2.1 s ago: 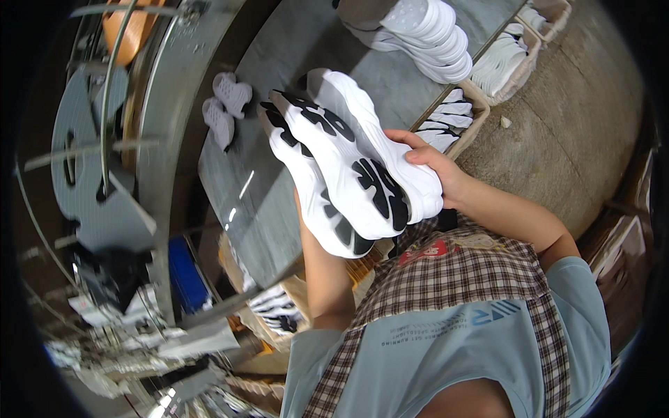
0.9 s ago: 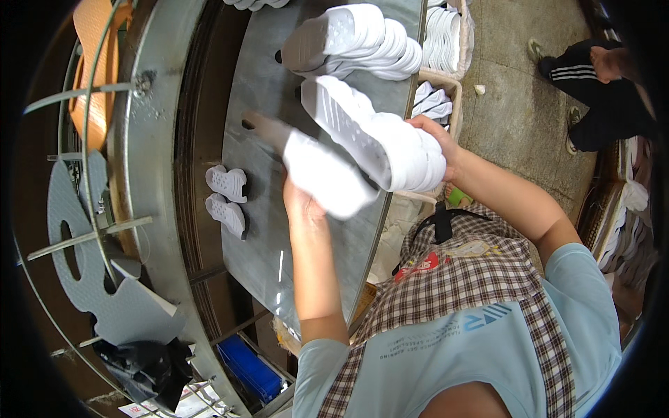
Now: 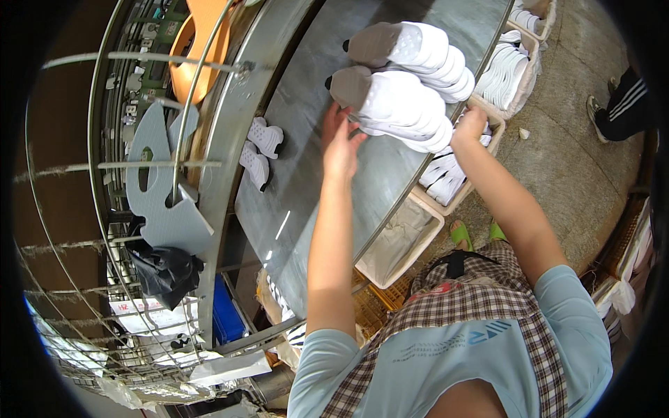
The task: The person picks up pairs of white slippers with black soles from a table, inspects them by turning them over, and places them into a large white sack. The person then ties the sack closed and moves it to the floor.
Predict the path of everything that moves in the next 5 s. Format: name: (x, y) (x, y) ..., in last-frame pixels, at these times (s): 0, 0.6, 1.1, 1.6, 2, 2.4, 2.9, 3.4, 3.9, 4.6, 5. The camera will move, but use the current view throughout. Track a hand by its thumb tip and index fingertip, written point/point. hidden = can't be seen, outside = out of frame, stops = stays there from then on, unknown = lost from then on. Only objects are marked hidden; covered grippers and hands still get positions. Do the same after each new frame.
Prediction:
white sole with black patterned tread: (254, 165) (252, 159) (252, 134) (278, 192) (376, 276) (448, 310) (498, 296) (494, 297) (473, 315) (452, 330) (443, 323)
white sole with black patterned tread: (264, 137) (264, 137) (266, 133) (298, 204) (434, 284) (508, 326) (519, 302) (520, 306) (520, 318) (488, 325) (476, 320)
left hand: (343, 119)/(339, 106) (256, 179)/(262, 176) (273, 133)/(273, 132) (302, 216)/(288, 203) (386, 329)/(364, 287) (432, 290)/(428, 249) (484, 262)/(502, 262) (485, 263)/(499, 253) (467, 290)/(477, 244) (463, 286)/(485, 272) (455, 283)/(476, 266)
right hand: (469, 106)/(462, 111) (485, 217)/(483, 223) (485, 237)/(482, 244) (467, 213)/(466, 216) (426, 283)/(411, 239) (482, 289)/(469, 246) (544, 256)/(509, 252) (540, 267)/(503, 260) (505, 335)/(513, 287) (508, 301)/(495, 291) (475, 343)/(488, 291)

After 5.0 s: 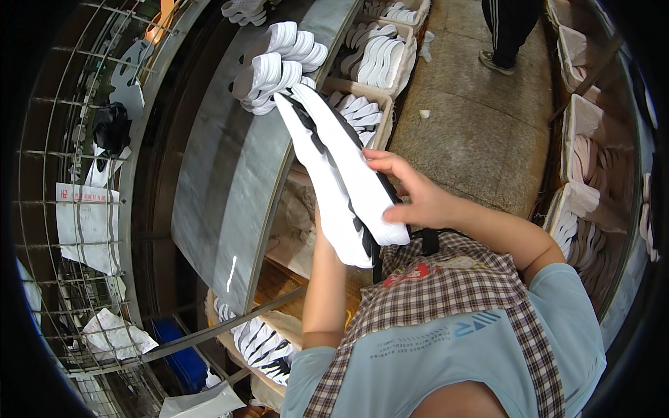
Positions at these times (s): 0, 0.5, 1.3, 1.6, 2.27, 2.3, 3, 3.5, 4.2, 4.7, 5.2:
white sole with black patterned tread: (324, 188) (267, 214) (240, 258) (246, 232) (230, 220) stops
white sole with black patterned tread: (353, 169) (373, 126) (244, 237) (261, 214) (239, 187) (239, 188) (250, 165) stops
large white sack of soles: (376, 57) (376, 57) (376, 57) (376, 57) (376, 57) (376, 57) (376, 57) (376, 57) (366, 41) (370, 38) (372, 30)
left hand: (335, 170)/(355, 158) (281, 212)/(288, 192) (256, 235)/(267, 209) (246, 237)/(253, 215) (217, 233)/(212, 231) (213, 232)/(208, 230) (391, 215)/(383, 210) (391, 132)/(382, 136) (387, 105)/(394, 105) (387, 102)/(396, 103) (382, 88)/(384, 88)
right hand: (381, 214)/(365, 159) (446, 133)/(388, 126) (281, 243)/(259, 231) (284, 248)/(269, 199) (246, 182)/(244, 179) (246, 182)/(244, 179) (475, 183)/(473, 183) (468, 107)/(468, 110) (413, 47)/(412, 51) (406, 30)/(404, 35) (398, 21)/(404, 23)

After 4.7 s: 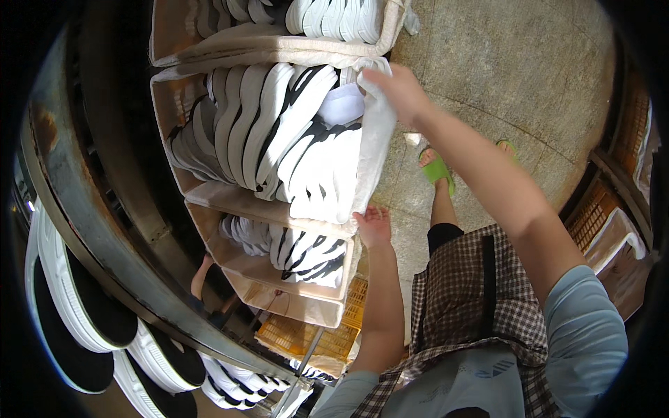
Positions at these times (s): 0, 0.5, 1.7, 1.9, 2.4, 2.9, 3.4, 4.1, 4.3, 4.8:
large white sack of soles: (277, 141) (272, 165) (294, 172) (290, 185) (309, 168) (355, 254) outside hidden hidden hidden
left hand: (350, 214)/(365, 204) (338, 266)/(342, 274) (227, 244)/(227, 243) (235, 241)/(236, 237) (212, 213)/(218, 205) (322, 333)/(312, 320) (291, 383)/(276, 374) outside outside (422, 417)/(425, 412)
right hand: (365, 71)/(361, 77) (333, 224)/(356, 225) (281, 68)/(268, 56) (177, 117)/(196, 130) (452, 141)/(462, 128) (428, 179)/(428, 170) outside unknown

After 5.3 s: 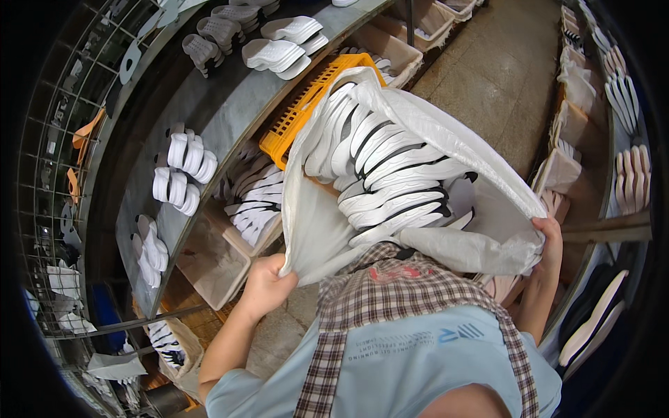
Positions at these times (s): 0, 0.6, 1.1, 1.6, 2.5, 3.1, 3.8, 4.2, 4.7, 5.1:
large white sack of soles: (402, 183) (370, 234) (363, 237) (423, 223) (471, 145) (447, 180) (448, 154) (447, 156) (449, 152) (451, 143)
orange plastic crate: (308, 110) (308, 110) (308, 110) (308, 110) (308, 110) (346, 104) (327, 108) stops
left hand: (293, 276)/(295, 275) (275, 286)/(275, 284) (276, 258)/(285, 249) (348, 229)/(350, 227) (421, 126)/(423, 124) (286, 106)/(284, 114) (358, 116)/(358, 117) (257, 13)/(248, 12) (250, 29)/(237, 34) (240, 19)/(246, 19)
right hand: (537, 223)/(527, 207) (521, 299)/(517, 282) (509, 324)/(510, 301) (512, 340)/(510, 327) (496, 226)/(492, 231) (501, 238)/(503, 248) (481, 194)/(483, 191) (479, 206)/(479, 206) (459, 215)/(460, 217) (454, 187)/(456, 188)

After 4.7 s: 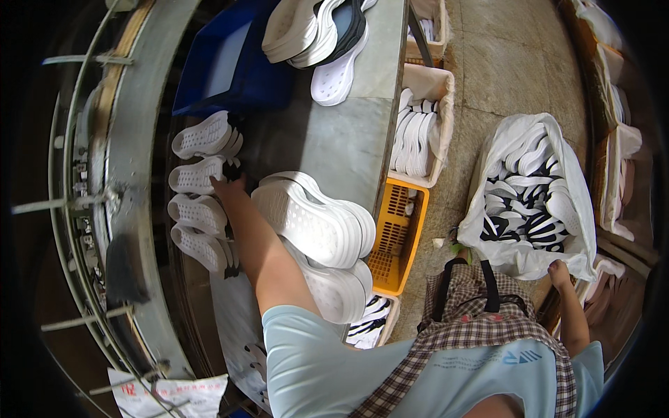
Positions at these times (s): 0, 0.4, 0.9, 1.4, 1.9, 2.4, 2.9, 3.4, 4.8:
large white sack of soles: (528, 196) (532, 198) (579, 219) stops
stack of three white soles with black toe caps: (202, 176) (199, 179) (417, 237) (567, 278) (557, 288) (564, 277) (586, 272) (583, 264) (557, 305)
left hand: (229, 168)/(218, 176) (209, 175)/(215, 167) (402, 356)/(408, 314) (551, 279)/(535, 250) (550, 254)/(552, 255) (547, 250)/(547, 247) (564, 270)/(568, 234) (556, 255)/(559, 224) (537, 293)/(554, 273)
right hand: (551, 269)/(552, 268) (544, 247)/(545, 244) (531, 234)/(499, 211) (589, 281)/(572, 248) (582, 270)/(555, 278) (590, 272)/(564, 270) (589, 313)/(593, 260) (578, 317)/(591, 259) (623, 252)/(605, 230)

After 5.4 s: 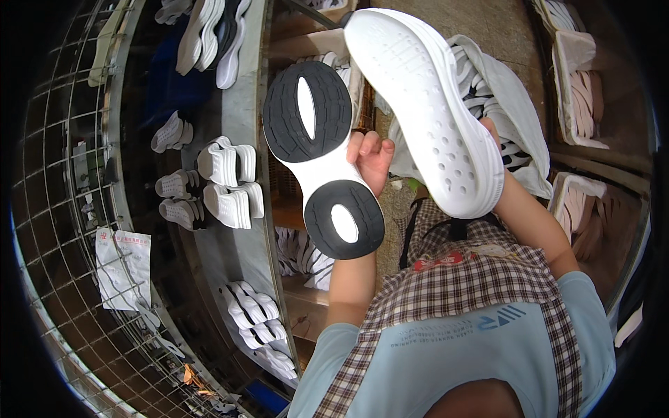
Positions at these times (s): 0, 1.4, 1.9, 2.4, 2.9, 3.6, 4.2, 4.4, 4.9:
large white sack of soles: (491, 115) (491, 115) (491, 115) (491, 115) (491, 115) (491, 115) (472, 100) (469, 106) (464, 126)
stack of three white soles with black toe caps: (429, 115) (375, 161) (402, 155) (403, 141) (435, 134) (466, 157) (492, 137) (492, 137) hidden
stack of white ribbed soles: (227, 162) (227, 162) (227, 162) (227, 162) (234, 160) (362, 162) (461, 120) (459, 129) (459, 129)
left hand: (333, 150)/(339, 147) (398, 185)/(384, 154) (415, 195)/(348, 146) (359, 165)/(299, 142) (221, 158)/(229, 155) (352, 165)/(351, 153) (472, 143)/(465, 145) (462, 161)/(459, 157) (361, 184)/(359, 164)
right hand: (474, 128)/(432, 120) (421, 190)/(405, 116) (425, 184)/(402, 147) (411, 137)/(396, 135) (450, 136)/(436, 134) (476, 160)/(472, 152) (499, 180)/(517, 186) (508, 184)/(518, 183) (558, 198)/(558, 198)

